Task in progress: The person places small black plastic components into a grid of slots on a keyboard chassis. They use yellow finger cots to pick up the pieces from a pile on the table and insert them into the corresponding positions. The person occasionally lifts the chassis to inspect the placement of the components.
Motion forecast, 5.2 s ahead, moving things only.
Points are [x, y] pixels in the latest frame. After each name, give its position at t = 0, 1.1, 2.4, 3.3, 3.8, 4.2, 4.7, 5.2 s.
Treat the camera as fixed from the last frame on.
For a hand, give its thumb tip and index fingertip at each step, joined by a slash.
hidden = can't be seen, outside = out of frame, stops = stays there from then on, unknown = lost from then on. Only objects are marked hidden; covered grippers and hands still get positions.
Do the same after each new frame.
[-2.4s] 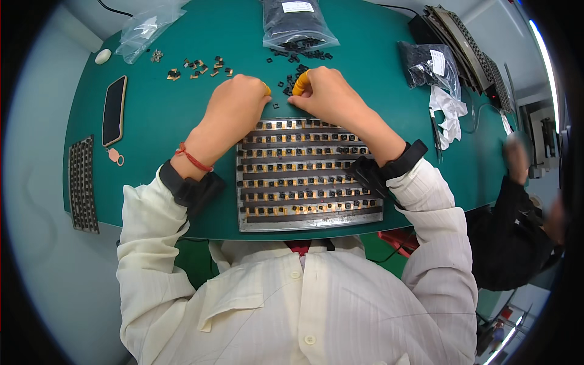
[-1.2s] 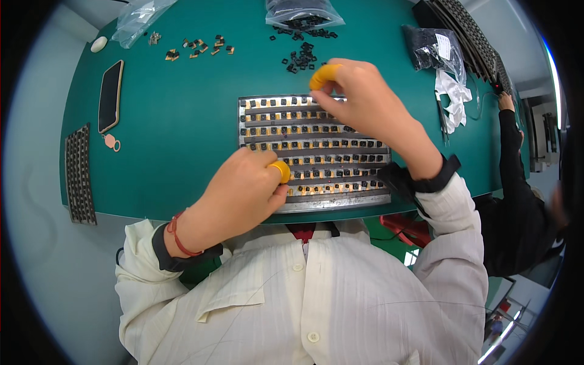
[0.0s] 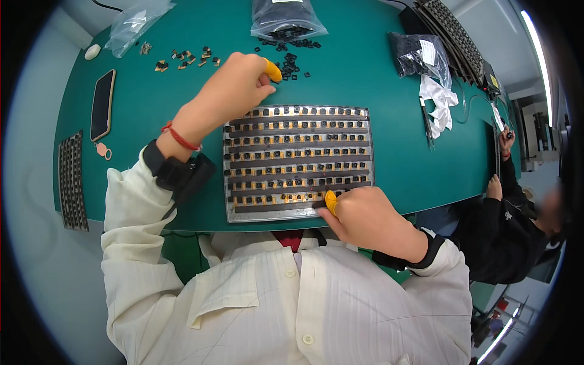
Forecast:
small black square plastic component: hidden hidden hidden hidden [300, 87] [297, 88] [315, 149] [306, 195]
left hand: [270, 86]/[269, 75] [256, 109]/[251, 104] [277, 181]/[259, 171] [254, 80]/[248, 74] [258, 89]/[259, 78] [259, 100]/[253, 93] [290, 203]/[286, 196] [295, 228]/[275, 220]
right hand: [325, 214]/[346, 219] [312, 75]/[315, 68] [305, 215]/[328, 221] [294, 82]/[302, 73] [312, 81]/[314, 73] [302, 87]/[303, 82] [324, 152]/[327, 145] [314, 203]/[318, 195]

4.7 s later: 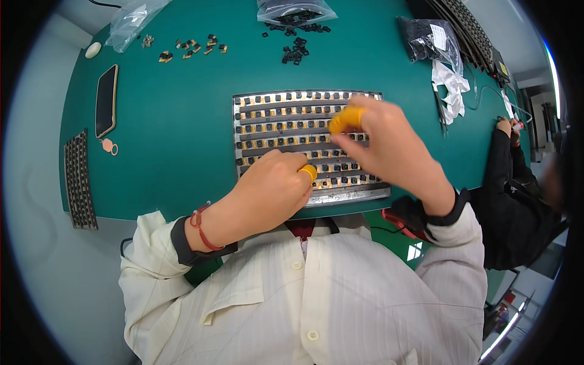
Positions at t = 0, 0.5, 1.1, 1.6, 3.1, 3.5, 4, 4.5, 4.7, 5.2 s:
metal chassis tray with rows of black components: [310, 148] [310, 148] [310, 148] [310, 148] [310, 148] [310, 148] [310, 148] [310, 148] [316, 151] [315, 159]
small black square plastic component: [330, 134] [321, 183] hidden hidden hidden hidden hidden hidden hidden hidden
left hand: [305, 191]/[301, 184] [311, 217]/[290, 209] [286, 63]/[273, 53] [268, 82]/[266, 73] [314, 188]/[308, 182] [319, 215]/[296, 212] [244, 178]/[247, 143] [198, 182]/[218, 163] [208, 172]/[226, 162] [211, 179]/[246, 167]
right hand: [340, 138]/[343, 130] [329, 191]/[334, 182] [328, 190]/[343, 187] [298, 70]/[311, 62] [307, 70]/[308, 62] [356, 93]/[354, 83] [394, 172]/[410, 137] [383, 194]/[401, 152] [389, 199]/[404, 154] [435, 177]/[418, 144]

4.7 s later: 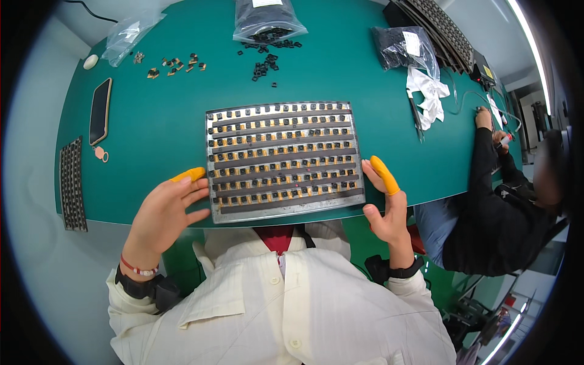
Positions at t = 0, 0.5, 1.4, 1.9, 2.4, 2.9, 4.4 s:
metal chassis tray with rows of black components: [285, 161] [282, 168] [264, 181] [260, 179] [262, 181] [265, 180] [262, 175]
left hand: [183, 179]/[202, 172] [185, 185]/[219, 176] [165, 214]/[210, 174] [166, 219]/[222, 176] [167, 215]/[213, 172] [167, 213]/[216, 177] [185, 213]/[230, 177]
right hand: [360, 206]/[375, 160] [404, 180]/[388, 150] [365, 116]/[345, 107] [351, 116]/[337, 115] [356, 112]/[336, 109] [344, 112]/[324, 114] [329, 110]/[308, 113]

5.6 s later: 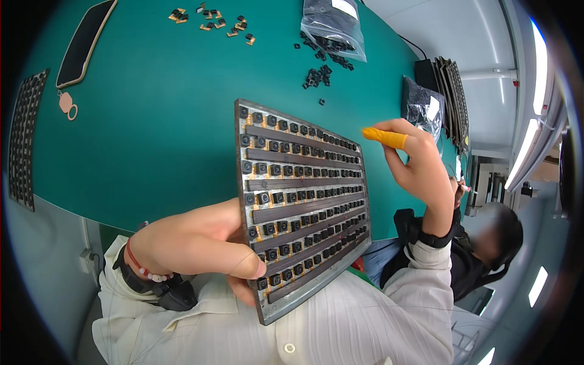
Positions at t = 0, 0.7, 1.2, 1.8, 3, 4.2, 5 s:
metal chassis tray with rows of black components: [306, 198] [308, 201] [310, 209] [312, 215] [314, 218] [307, 213] [307, 214]
left hand: [265, 267]/[295, 219] [272, 262]/[303, 219] [275, 266]/[303, 217] [279, 284]/[304, 223] [290, 301]/[321, 237] [276, 289]/[291, 220] [265, 293]/[283, 218]
right hand: [387, 148]/[374, 134] [398, 185]/[386, 173] [389, 203]/[388, 191] [382, 202]/[382, 192] [345, 184]/[316, 172] [391, 169]/[371, 154] [359, 183]/[343, 167]

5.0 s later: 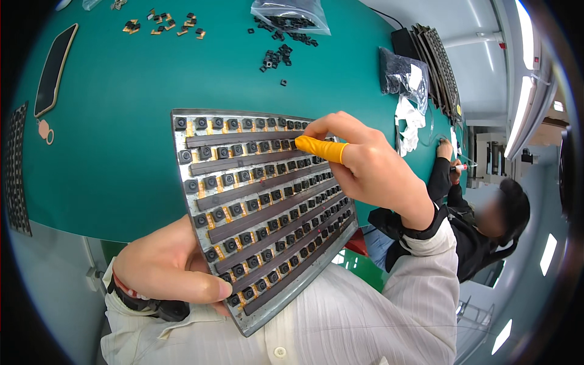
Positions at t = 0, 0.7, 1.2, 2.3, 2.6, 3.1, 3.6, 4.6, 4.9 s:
left hand: [227, 292]/[252, 210] [216, 267]/[237, 200] [196, 270]/[217, 193] [164, 261]/[209, 186] [167, 258]/[205, 184] [176, 272]/[215, 189] [167, 260]/[214, 183] [185, 261]/[221, 176] [192, 265]/[223, 187]
right hand: [335, 163]/[313, 147] [323, 148]/[315, 146] [369, 148]/[350, 136] [364, 154]/[351, 142] [357, 162]/[346, 157] [353, 164]/[341, 156] [360, 165]/[344, 150] [353, 160]/[338, 151] [356, 164]/[339, 154]

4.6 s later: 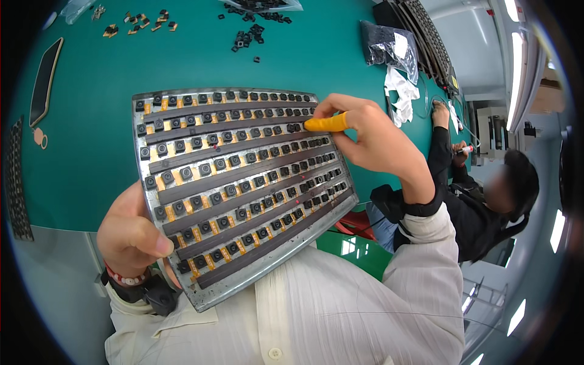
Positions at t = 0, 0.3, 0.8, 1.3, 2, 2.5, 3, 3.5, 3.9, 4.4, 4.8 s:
metal chassis tray with rows of black components: [246, 182] [244, 183] [239, 181] [243, 182] [245, 182] [241, 186] [241, 185] [240, 184] [242, 183] [233, 186] [233, 186]
left hand: [155, 244]/[194, 158] [162, 248]/[198, 169] [149, 242]/[186, 158] [150, 249]/[188, 166] [144, 241]/[182, 166] [149, 242]/[186, 163] [160, 240]/[193, 167] [156, 236]/[194, 168] [159, 231]/[198, 164] [168, 244]/[205, 175] [180, 246]/[216, 181]
right hand: [339, 132]/[322, 124] [342, 136]/[321, 126] [323, 136]/[316, 135] [340, 127]/[321, 118] [325, 129]/[303, 118] [315, 139]/[306, 134] [311, 142]/[295, 137] [303, 140]/[281, 133] [309, 134]/[282, 127] [289, 146]/[282, 144] [303, 141]/[278, 138]

